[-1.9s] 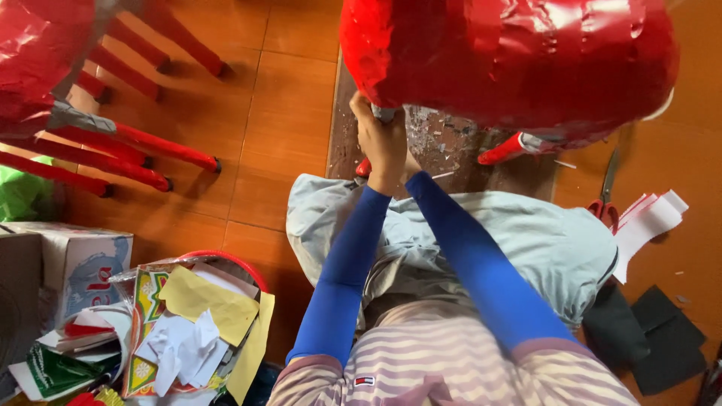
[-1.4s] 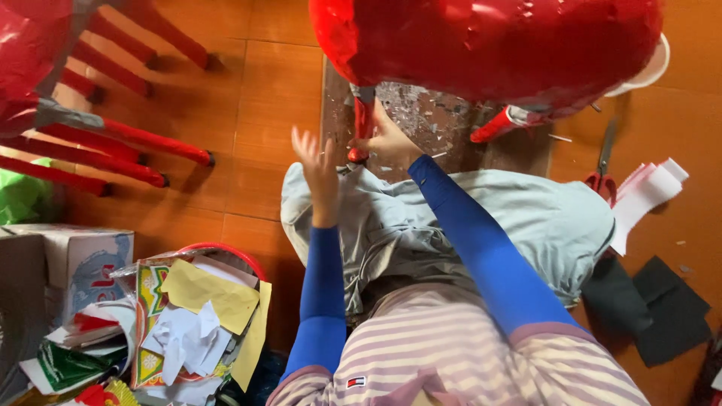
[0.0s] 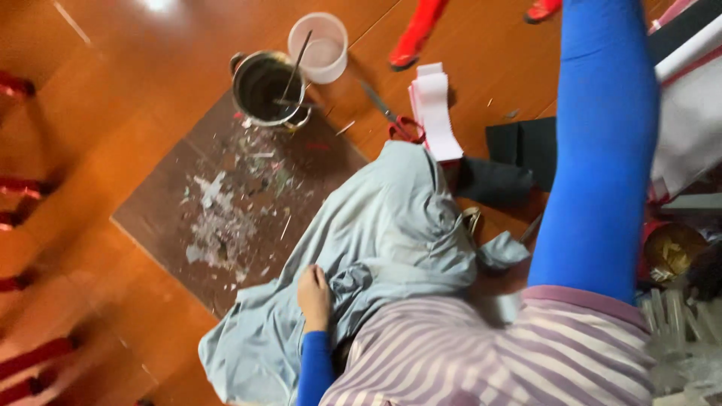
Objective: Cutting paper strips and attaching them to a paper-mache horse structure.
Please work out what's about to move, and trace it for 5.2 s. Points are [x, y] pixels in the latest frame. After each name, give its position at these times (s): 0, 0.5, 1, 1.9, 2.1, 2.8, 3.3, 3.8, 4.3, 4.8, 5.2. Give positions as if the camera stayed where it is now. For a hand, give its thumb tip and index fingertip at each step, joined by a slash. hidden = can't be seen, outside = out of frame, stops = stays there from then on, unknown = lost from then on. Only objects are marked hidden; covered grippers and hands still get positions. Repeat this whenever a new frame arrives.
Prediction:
red and white paper strip: [435, 115] [435, 115] [435, 115] [435, 115] [433, 122] [447, 110] [459, 120] [448, 97] [293, 222] [266, 260] [242, 272]
red and white paper strip: hidden hidden hidden hidden hidden hidden [415, 118] [415, 118] [415, 118] [432, 102] [433, 88]
left hand: [316, 269]/[314, 267] [320, 278]/[316, 273] [318, 283]/[313, 276] [349, 329]/[347, 338] [357, 325]/[355, 326] [250, 319]/[255, 313] [254, 318]/[255, 314] [255, 305]/[241, 294] [287, 230]/[287, 222] [260, 266]/[254, 258] [247, 274]/[248, 257]

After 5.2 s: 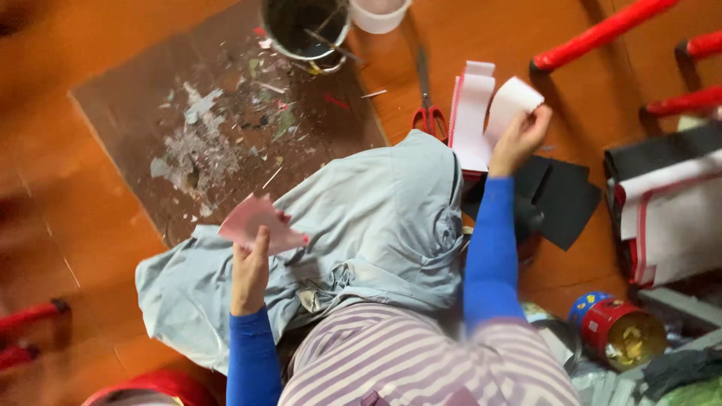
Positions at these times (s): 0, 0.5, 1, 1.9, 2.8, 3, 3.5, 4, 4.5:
red and white paper strip: [259, 223] [253, 232] [245, 279] [263, 295] [264, 267] [271, 281] [274, 257] [286, 278] [285, 300]
red and white paper strip: [509, 109] [283, 280] [253, 318] [263, 315] [259, 272] [261, 289] [262, 268] [281, 284] [287, 299]
left hand: [264, 227]/[269, 209] [268, 237]/[279, 217] [246, 270]/[252, 242] [269, 271]/[269, 241] [276, 280]/[288, 281] [282, 291]/[294, 285] [206, 316]/[211, 274] [225, 326]/[233, 304] [228, 372]/[239, 364]
right hand: [518, 110]/[524, 103] [287, 239]/[286, 195] [258, 255]/[242, 241] [249, 263]/[219, 264] [231, 222]/[203, 210] [268, 260]/[233, 243] [323, 209]/[317, 215] [347, 229]/[328, 228] [362, 242]/[340, 250]

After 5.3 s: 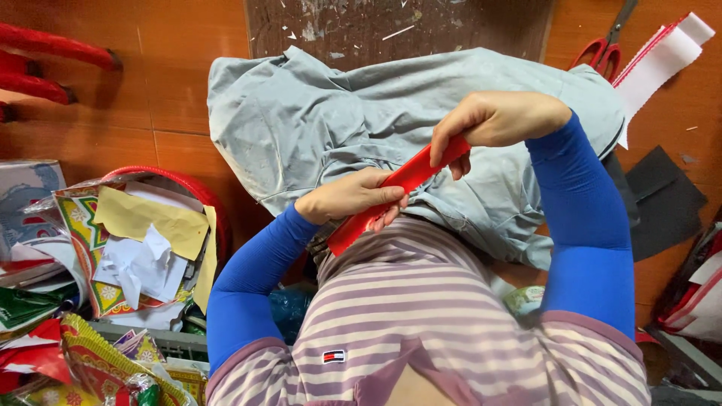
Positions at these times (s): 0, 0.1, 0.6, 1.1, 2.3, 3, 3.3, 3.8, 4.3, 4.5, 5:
red-handled scissors: [610, 39] [610, 39] [610, 39] [610, 39] [610, 39] [610, 39] [629, 19] outside [381, 192] [369, 184] [358, 177]
red and white paper strip: [403, 184] [402, 184] [396, 138] [392, 150] [443, 72] [349, 71] [326, 99] [297, 63] [264, 88] [262, 100] [252, 99]
red and white paper strip: [405, 184] [405, 184] [397, 138] [393, 150] [444, 72] [349, 73] [324, 102] [299, 64] [266, 88] [263, 100] [252, 98]
left hand: [405, 189]/[402, 207] [402, 189]/[397, 207] [398, 147]/[402, 159] [392, 146]/[397, 166] [394, 130]/[415, 152] [345, 38]/[355, 34] [322, 66]/[315, 56] [275, 40]/[283, 38] [233, 68]/[234, 55] [221, 85]/[229, 59] [221, 91]/[243, 69]
right hand: [454, 152]/[436, 165] [455, 151]/[437, 166] [394, 136]/[374, 118] [400, 109]/[390, 112] [412, 90]/[405, 103] [426, 92]/[435, 65] [596, 48]/[631, 23] [668, 56]/[693, 37] [428, 196]/[378, 210] [414, 179]/[371, 200] [390, 176]/[365, 189]

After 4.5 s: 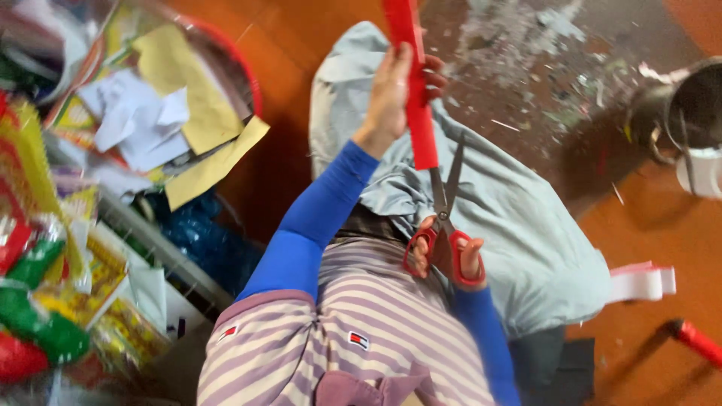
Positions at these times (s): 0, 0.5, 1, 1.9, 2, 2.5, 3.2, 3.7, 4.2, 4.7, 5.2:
red-handled scissors: [443, 215] [434, 202] [436, 192] [464, 178] [474, 170] [512, 168] [508, 172] [512, 170] [546, 165] [564, 168] [540, 171]
red and white paper strip: [414, 81] [417, 76] [446, 75] [470, 143] [468, 153] [486, 124] [464, 118] [472, 127] [477, 154] [475, 166] [464, 188]
red and white paper strip: [415, 82] [418, 75] [447, 74] [471, 143] [469, 153] [492, 126] [466, 122] [472, 130] [478, 157] [475, 167] [464, 189]
left hand: [403, 43]/[421, 30] [409, 49]/[432, 49] [435, 55]/[454, 60] [466, 137]/[481, 146] [467, 145]/[481, 156] [466, 132]/[459, 145] [450, 138]/[461, 143] [456, 147]/[467, 150] [452, 160]/[456, 167] [446, 174]/[463, 165] [471, 176]/[488, 169]
right hand: [486, 242]/[424, 225] [464, 223]/[423, 213] [456, 203]/[428, 196] [475, 189]/[451, 160] [480, 188]/[453, 164] [509, 206]/[483, 161] [537, 204]/[471, 165] [521, 207]/[474, 162] [488, 173]/[524, 156] [496, 178]/[535, 161] [485, 175]/[523, 158]

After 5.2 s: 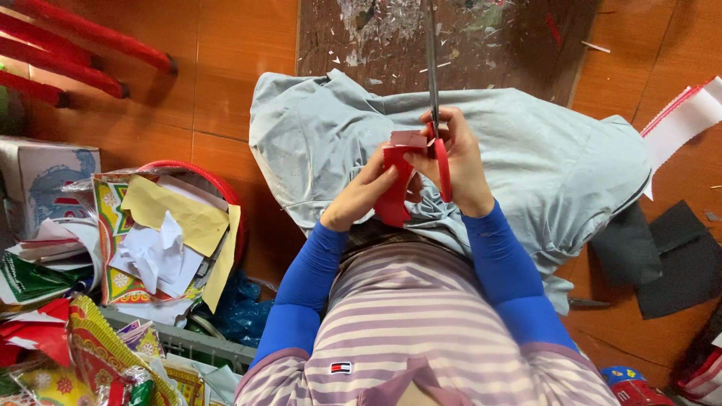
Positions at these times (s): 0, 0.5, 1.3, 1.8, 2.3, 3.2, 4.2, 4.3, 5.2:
red-handled scissors: [435, 126] [425, 149] [409, 150] [413, 156] [410, 155] [408, 147] [449, 115] [448, 115] [491, 74]
red and white paper strip: [397, 178] [372, 152] [372, 159] [379, 160] [380, 163] [391, 158] [395, 167] [400, 173] [422, 112]
red and white paper strip: [398, 179] [373, 153] [374, 160] [380, 161] [382, 164] [392, 159] [396, 168] [402, 174] [423, 112]
left hand: [394, 166]/[410, 147] [365, 137]/[378, 131] [369, 140]/[380, 141] [378, 144]/[392, 142] [377, 141]/[389, 139] [387, 144]/[397, 138] [394, 152]/[404, 144] [402, 157]/[408, 150] [390, 160]/[391, 142]
right hand: [406, 157]/[425, 121] [405, 174]/[421, 135] [394, 181]/[409, 144] [398, 185]/[406, 153] [396, 191]/[404, 151] [401, 186]/[402, 156] [414, 151]/[430, 123] [413, 156]/[430, 121] [440, 100]/[464, 79]

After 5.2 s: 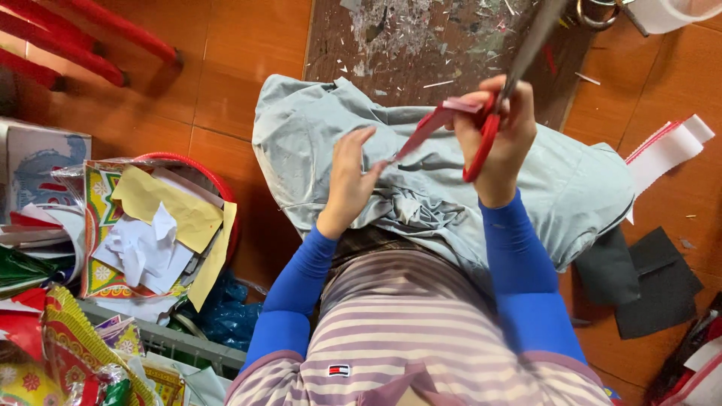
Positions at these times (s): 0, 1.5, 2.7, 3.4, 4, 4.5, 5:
red-handled scissors: [504, 92] [399, 174] [391, 182] [393, 181] [392, 177] [399, 171] [413, 150]
red and white paper strip: [433, 122] [323, 93] [331, 98] [351, 109] [358, 120] [380, 132] [395, 106]
red and white paper strip: [434, 122] [325, 94] [333, 99] [353, 109] [359, 121] [382, 133] [396, 107]
left hand: [393, 166]/[395, 148] [312, 73]/[323, 61] [313, 70]/[325, 53] [335, 81]/[354, 73] [331, 92]/[363, 87] [367, 104]/[376, 117] [399, 154]/[401, 138]
right hand: [452, 112]/[478, 94] [395, 213]/[392, 184] [385, 199]/[389, 199] [382, 200]/[378, 190] [384, 194]/[386, 192] [385, 189]/[390, 186] [411, 163]/[401, 157]

